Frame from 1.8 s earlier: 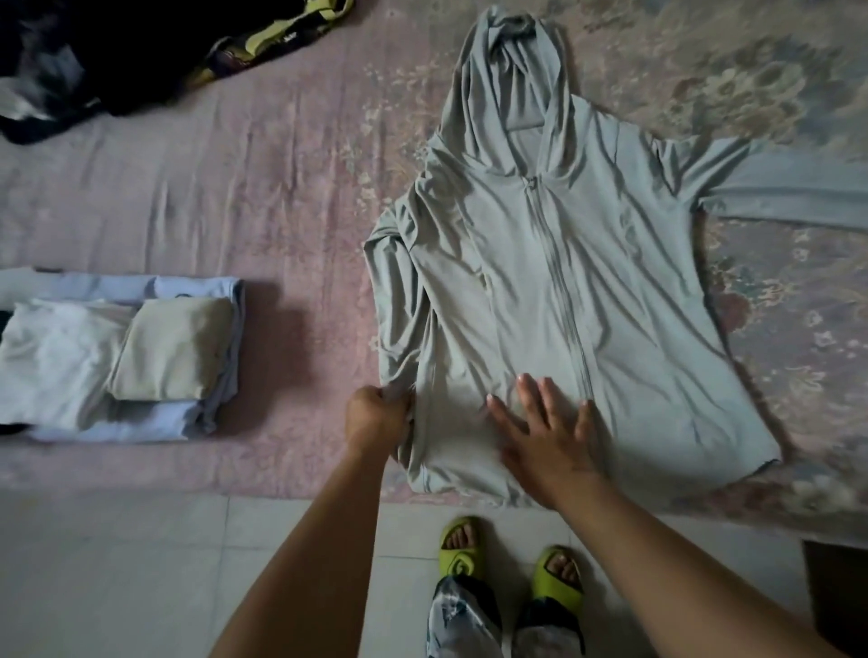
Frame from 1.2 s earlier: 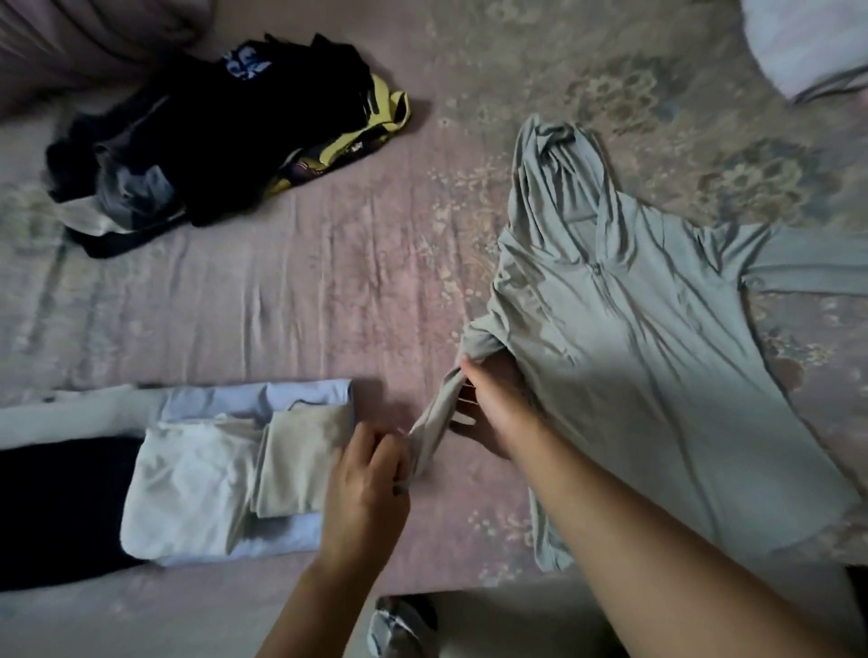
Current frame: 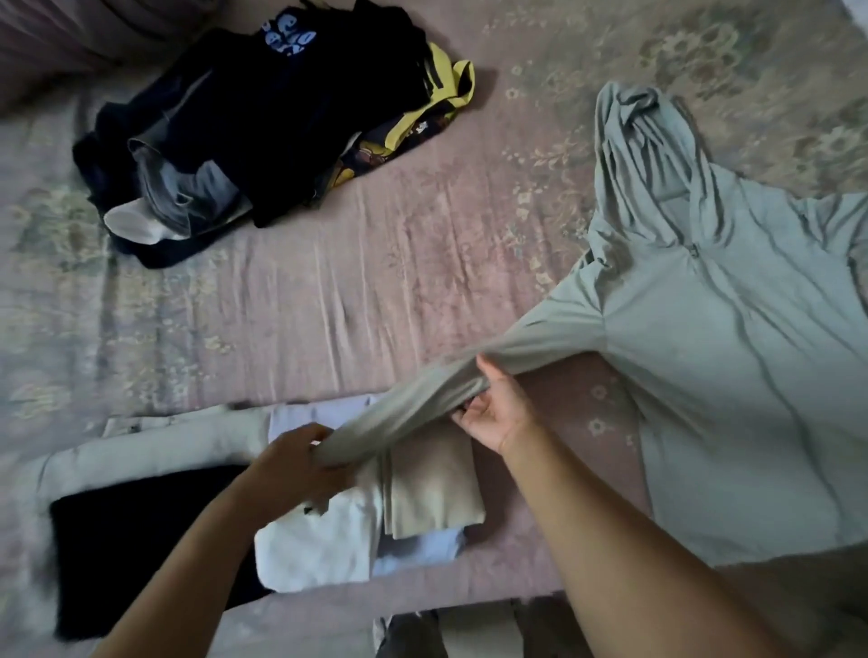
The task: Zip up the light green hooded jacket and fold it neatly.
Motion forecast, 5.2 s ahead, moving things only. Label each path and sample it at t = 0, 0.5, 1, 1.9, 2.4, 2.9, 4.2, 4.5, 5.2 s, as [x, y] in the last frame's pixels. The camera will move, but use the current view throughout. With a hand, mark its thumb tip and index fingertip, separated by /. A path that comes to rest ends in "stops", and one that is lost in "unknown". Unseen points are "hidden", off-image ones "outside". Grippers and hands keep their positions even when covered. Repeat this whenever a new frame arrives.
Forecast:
light green hooded jacket: [732, 353] [667, 371] [666, 383] [720, 363] outside [748, 349] hidden [723, 297] [719, 330]
left hand: [356, 476]/[342, 453] [266, 447]/[251, 451] [233, 464]/[237, 433] [308, 418]/[322, 390] [742, 219]/[771, 215] [591, 287]/[580, 284] unknown
right hand: [473, 353]/[459, 361] [311, 470]/[300, 456] [257, 477]/[256, 475] [290, 452]/[304, 415] [710, 280]/[696, 278] [785, 261]/[781, 276] unknown

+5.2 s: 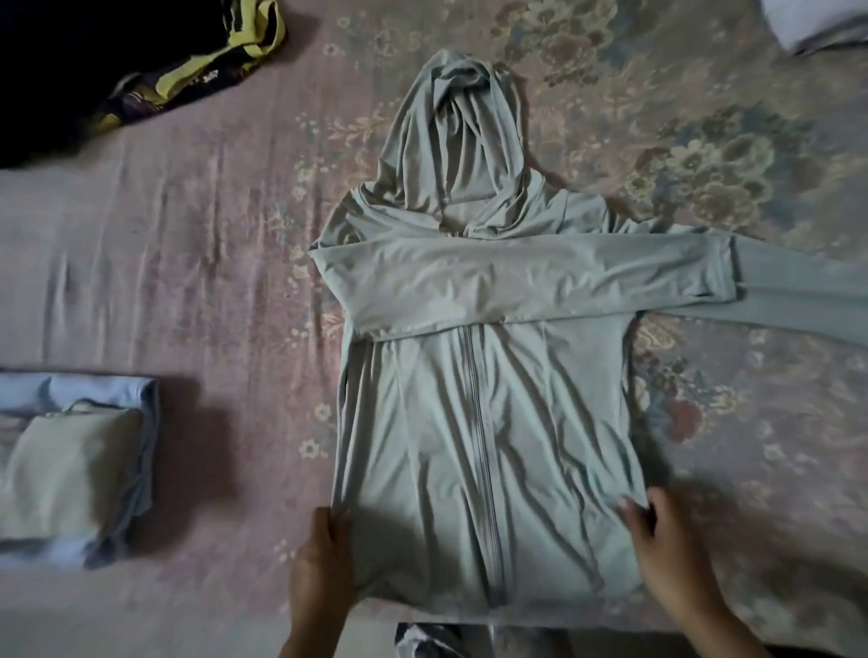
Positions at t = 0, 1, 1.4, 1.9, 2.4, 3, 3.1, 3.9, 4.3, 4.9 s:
light green hooded jacket: [477, 360] [496, 358] [503, 337] [520, 328] [556, 342] [478, 356] stops
left hand: [347, 512]/[343, 528] [539, 423]/[519, 371] [729, 304]/[695, 295] [584, 266]/[599, 279] [509, 288]/[496, 284] [333, 299]/[344, 299] [306, 311]/[317, 304] [269, 307]/[275, 327] [308, 277]/[315, 302] [398, 342]/[393, 305]
right hand: [617, 502]/[638, 524] [670, 406]/[675, 374] outside outside outside [494, 331]/[490, 296] [558, 309]/[574, 269] [628, 335]/[625, 318] [521, 337]/[533, 312] [501, 335]/[502, 288]

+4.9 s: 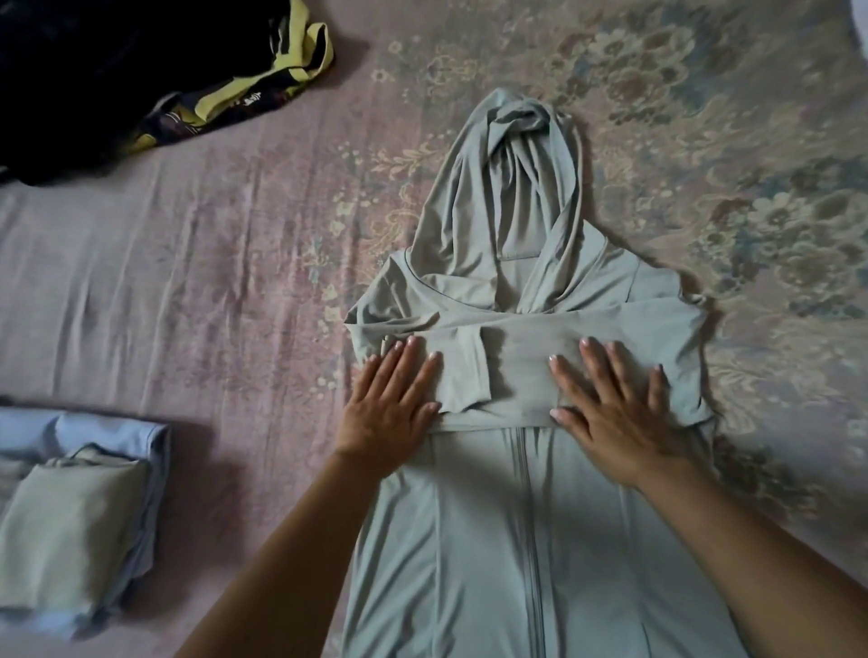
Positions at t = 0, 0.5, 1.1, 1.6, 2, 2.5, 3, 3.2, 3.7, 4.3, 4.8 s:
light green hooded jacket: [522, 431] [529, 411] [537, 375] [532, 413] [533, 463] [534, 450] [528, 422] [522, 349] [509, 307] [517, 321] [511, 335]
left hand: [434, 400]/[430, 356] [500, 369]/[500, 323] [500, 365]/[509, 317] [460, 338]/[410, 289] [499, 425]/[523, 395] [503, 373]/[507, 334] [373, 243]/[372, 240] [365, 159]/[364, 151] [449, 238]/[438, 210] [393, 441]/[357, 397] [352, 517]/[368, 485]
right hand: [553, 404]/[555, 349] [557, 366]/[556, 322] [523, 124]/[519, 110] [563, 260]/[557, 243] [569, 401]/[564, 384] [564, 235]/[567, 229] [591, 229]/[620, 229] [610, 140]/[624, 125] [505, 247]/[511, 212] [487, 483]/[497, 430] [687, 522]/[684, 497]

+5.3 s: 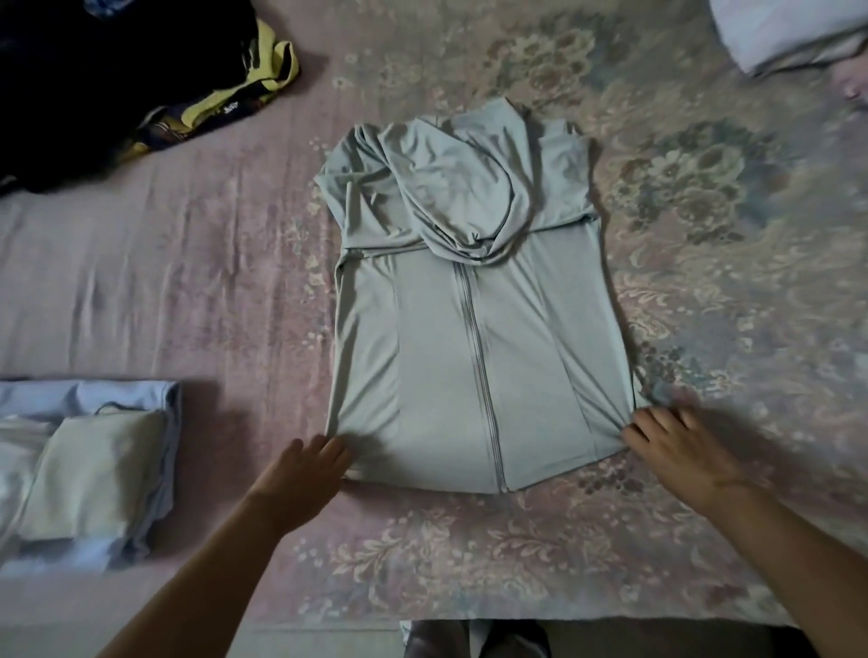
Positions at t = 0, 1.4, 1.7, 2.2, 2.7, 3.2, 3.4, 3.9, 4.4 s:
light green hooded jacket: [468, 298] [481, 318] [511, 296] [554, 310] [549, 316] [557, 301] [556, 305] [553, 295] [550, 263]
left hand: [335, 476]/[341, 460] [362, 205]/[363, 219] [437, 172]/[438, 178] [550, 169]/[561, 172] [574, 201]/[590, 167] [571, 147]/[590, 141] [573, 180]/[589, 164] [462, 138]/[458, 132] [479, 101]/[473, 100]
right hand: [656, 444]/[637, 435] [369, 413]/[375, 410] [531, 410]/[521, 412] [652, 431]/[641, 434] [668, 449]/[672, 454] [633, 419]/[647, 418] [642, 385]/[655, 379] [558, 152]/[579, 130] [573, 145]/[592, 129]

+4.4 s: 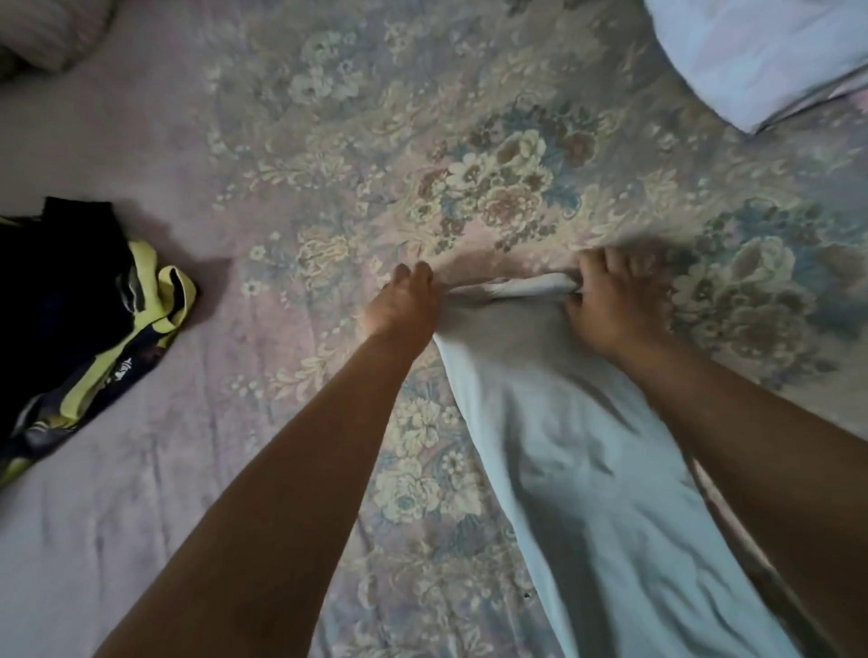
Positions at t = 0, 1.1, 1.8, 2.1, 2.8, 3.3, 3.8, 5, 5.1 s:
light green hooded jacket: [590, 468] [602, 529] [601, 543] [588, 521] [536, 459] [539, 451] [532, 446] [530, 434] [528, 426]
left hand: [429, 277]/[420, 269] [519, 513]/[523, 490] [506, 423]/[499, 382] [485, 399]/[472, 358] [505, 548]/[511, 534] [466, 451]/[457, 482] [441, 435]/[449, 461] [570, 557]/[531, 455] [538, 514]/[529, 446]
right hand: [564, 290]/[580, 259] [626, 451]/[620, 444] [550, 397]/[542, 342] [561, 367]/[551, 347] [621, 477]/[613, 477] [596, 408]/[628, 422] [620, 395]/[621, 430] [571, 535]/[573, 438] [575, 491]/[567, 421]

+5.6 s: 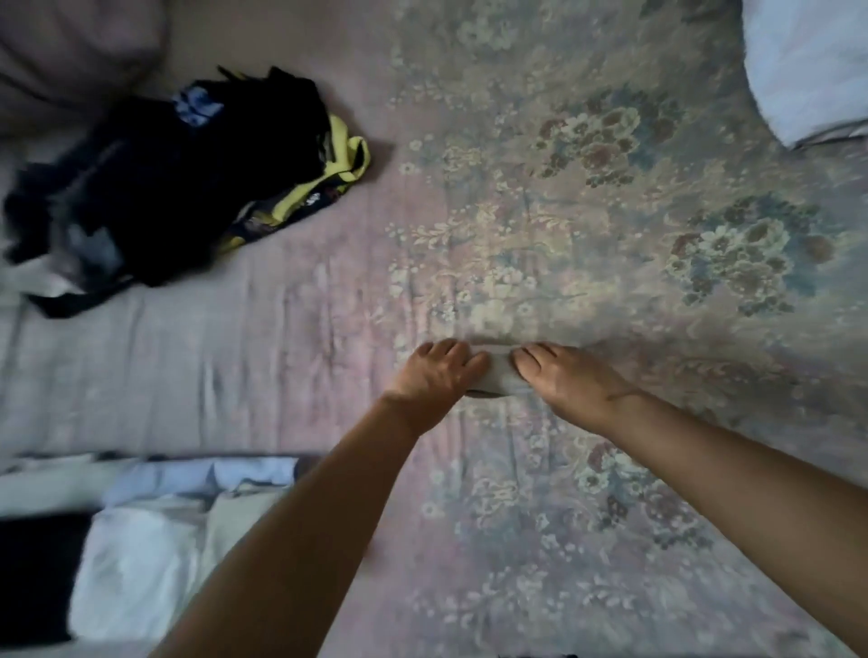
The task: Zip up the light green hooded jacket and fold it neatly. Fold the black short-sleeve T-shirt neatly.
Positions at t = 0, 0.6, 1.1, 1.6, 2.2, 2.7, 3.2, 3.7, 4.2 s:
light green hooded jacket: [496, 370] [109, 514] [169, 566] [190, 561] [129, 523] stops
black short-sleeve T-shirt: [203, 170] [203, 170] [203, 170] [203, 170] [203, 170] [203, 170] [239, 197] [306, 313] hidden
left hand: [467, 373]/[484, 358] outside outside/[128, 583] [149, 597]/[157, 538] [258, 330]/[249, 300] [260, 327]/[246, 291] [259, 330]/[247, 301] [290, 410]/[291, 350] unknown
right hand: [573, 392]/[540, 363] [117, 547]/[135, 494] [179, 641]/[177, 552] [189, 601]/[204, 537] [285, 298]/[281, 266] [261, 173]/[238, 147] [356, 222]/[341, 218] [407, 312]/[402, 318] unknown

